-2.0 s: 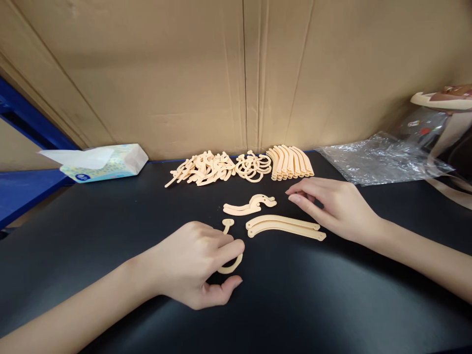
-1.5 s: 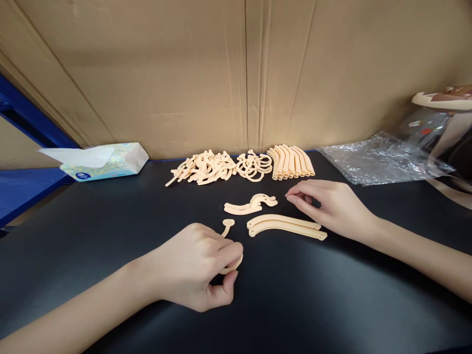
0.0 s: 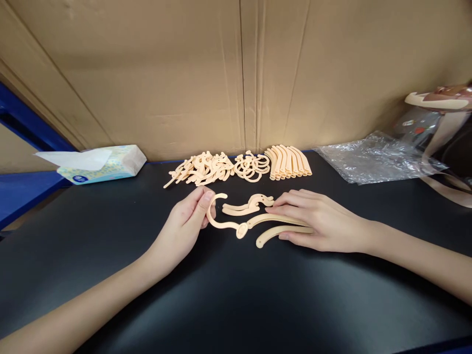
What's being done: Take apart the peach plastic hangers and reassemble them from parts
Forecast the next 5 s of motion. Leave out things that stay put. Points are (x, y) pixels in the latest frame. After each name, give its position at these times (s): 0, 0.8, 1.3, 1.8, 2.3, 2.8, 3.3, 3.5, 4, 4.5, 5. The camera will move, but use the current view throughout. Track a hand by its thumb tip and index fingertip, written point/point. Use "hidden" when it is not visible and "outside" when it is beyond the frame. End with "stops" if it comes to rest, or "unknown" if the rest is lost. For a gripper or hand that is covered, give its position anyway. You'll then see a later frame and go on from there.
peach plastic hanger hook: (216, 223) (223, 222) (241, 235) (247, 239) (278, 195) (279, 183) (281, 184) (282, 183) (284, 185) (283, 189) (283, 189)
long curved peach hanger arm: (285, 229) (282, 226) (268, 229) (268, 229) (268, 229) (285, 231) (282, 286) (261, 294) (231, 264) (226, 267) (224, 257)
left hand: (213, 191)/(210, 214) (223, 196)/(217, 212) (244, 207)/(237, 225) (251, 217)/(241, 235) (227, 228)/(237, 232) (247, 244)/(257, 237) (243, 243)/(255, 245) (240, 241)/(256, 245) (238, 244)/(253, 254) (254, 261)/(232, 254) (239, 242)/(231, 251)
right hand: (282, 234)/(267, 218) (272, 231)/(271, 218) (273, 240)/(260, 231) (287, 230)/(272, 229) (286, 199)/(284, 200) (283, 196)/(283, 197) (282, 199)/(283, 202) (283, 200)/(284, 202) (283, 202)/(286, 200) (281, 201)/(284, 205) (282, 197)/(285, 205)

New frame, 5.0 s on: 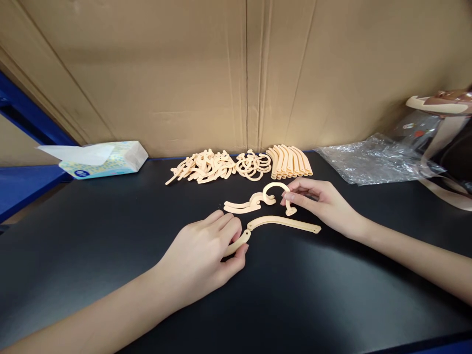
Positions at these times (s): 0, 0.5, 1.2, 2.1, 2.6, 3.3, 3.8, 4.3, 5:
peach plastic hanger hook: (285, 188) (290, 181) (288, 185) (284, 193) (284, 192) (279, 204) (286, 190) (284, 191) (288, 191)
long curved peach hanger arm: (226, 252) (220, 236) (231, 232) (248, 228) (249, 229) (246, 226) (248, 226) (249, 229) (249, 231)
left hand: (240, 238)/(233, 247) (238, 234)/(242, 240) (244, 234)/(255, 227) (248, 234)/(271, 222) (246, 232)/(272, 223) (248, 234)/(276, 219) (252, 233)/(269, 219) (250, 234)/(271, 221) (253, 238)/(273, 223)
right hand: (283, 195)/(286, 203) (288, 188)/(289, 189) (283, 197)/(285, 196) (281, 200)/(274, 194) (281, 202)/(283, 200) (274, 218)/(283, 209) (284, 197)/(277, 189) (282, 198)/(275, 192) (282, 203)/(281, 195)

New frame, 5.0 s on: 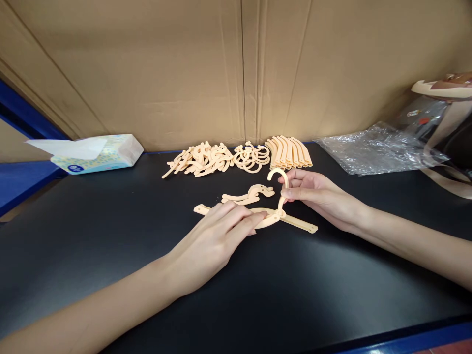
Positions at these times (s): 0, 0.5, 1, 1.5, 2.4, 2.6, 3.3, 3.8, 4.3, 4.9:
peach plastic hanger hook: (286, 182) (287, 181) (286, 182) (285, 183) (295, 187) (295, 188) (252, 170) (243, 174) (242, 172) (245, 178)
long curved peach hanger arm: (246, 222) (246, 223) (245, 225) (245, 225) (242, 221) (241, 223) (221, 226) (220, 234) (222, 235) (212, 243)
long curved peach hanger arm: (287, 218) (287, 218) (287, 218) (287, 218) (287, 218) (287, 218) (277, 214) (275, 213) (278, 214) (279, 216)
left hand: (250, 229)/(270, 214) (254, 229)/(267, 215) (250, 228)/(266, 215) (249, 228)/(265, 215) (249, 226)/(261, 215) (249, 228)/(262, 216) (237, 220)/(246, 204) (239, 215)/(246, 188) (248, 196)/(251, 207) (244, 198)/(260, 199)
right hand: (280, 193)/(279, 186) (280, 195)/(283, 187) (278, 191)/(278, 177) (277, 193)/(278, 182) (278, 205)/(280, 191) (277, 207)/(275, 191) (273, 217)/(271, 214) (275, 216)/(274, 217) (280, 213)/(280, 222) (275, 219)/(273, 218)

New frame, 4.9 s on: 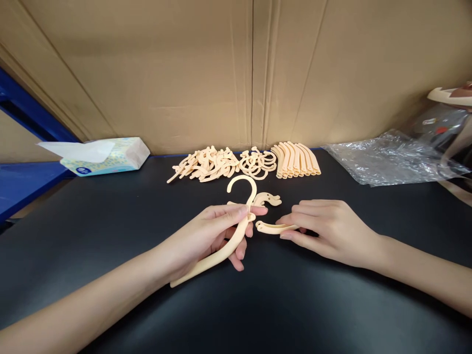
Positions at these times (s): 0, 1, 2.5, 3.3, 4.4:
peach plastic hanger hook: (253, 188) (260, 197) (259, 198) (270, 205) (271, 206)
long curved peach hanger arm: (218, 257) (220, 266) (230, 256) (219, 253) (216, 251)
long curved peach hanger arm: (288, 228) (288, 228) (289, 235) (291, 242) (289, 222)
left hand: (252, 209)/(268, 210) (264, 225)/(276, 226) (261, 225)/(257, 255) (262, 243)/(257, 246) (260, 242)/(250, 251)
right hand: (284, 232)/(281, 230) (282, 234)/(284, 230) (279, 238)/(308, 246) (288, 245)/(309, 258) (286, 248)/(274, 241)

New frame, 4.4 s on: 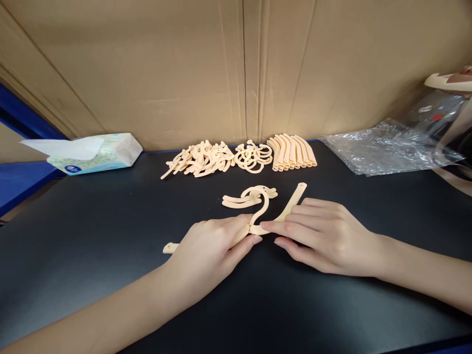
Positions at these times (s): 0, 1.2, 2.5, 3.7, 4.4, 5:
peach plastic hanger hook: (265, 199) (268, 197) (275, 181) (272, 208) (274, 212) (274, 213)
long curved peach hanger arm: (210, 246) (217, 241) (270, 236) (277, 224) (277, 228) (278, 229)
long curved peach hanger arm: (284, 214) (278, 208) (281, 176) (274, 198) (275, 202) (275, 203)
left hand: (255, 235)/(245, 244) (259, 246)/(250, 249) (256, 248)/(267, 232) (243, 228)/(245, 223) (243, 228)/(247, 227) (244, 230)/(246, 228)
right hand: (280, 239)/(268, 234) (278, 238)/(262, 221) (294, 192)/(289, 194) (296, 200)/(289, 202) (295, 204)/(284, 203) (295, 204)/(283, 202)

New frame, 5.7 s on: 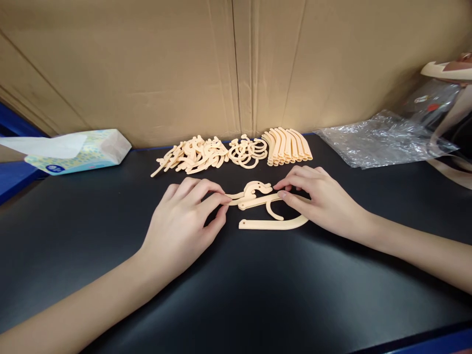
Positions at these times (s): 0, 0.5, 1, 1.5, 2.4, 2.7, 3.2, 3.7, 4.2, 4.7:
small peach hooked hanger extension: (244, 199) (244, 199) (244, 198) (246, 192) (236, 208) (235, 210) (236, 217) (235, 239) (237, 241) (235, 230)
left hand: (224, 203)/(228, 202) (217, 203)/(217, 197) (215, 203)/(219, 198) (212, 202)/(223, 193) (237, 214)/(230, 201) (239, 217)/(230, 204) (241, 220)/(234, 223) (246, 236)/(244, 230) (248, 242)/(248, 239) (241, 229)/(232, 237)
right hand: (280, 193)/(276, 193) (281, 192)/(276, 198) (280, 193)/(274, 198) (282, 194)/(267, 188) (279, 234)/(254, 212) (280, 238)/(252, 214) (277, 241)/(250, 214) (277, 214)/(276, 217) (275, 216)/(267, 211) (276, 243)/(281, 232)

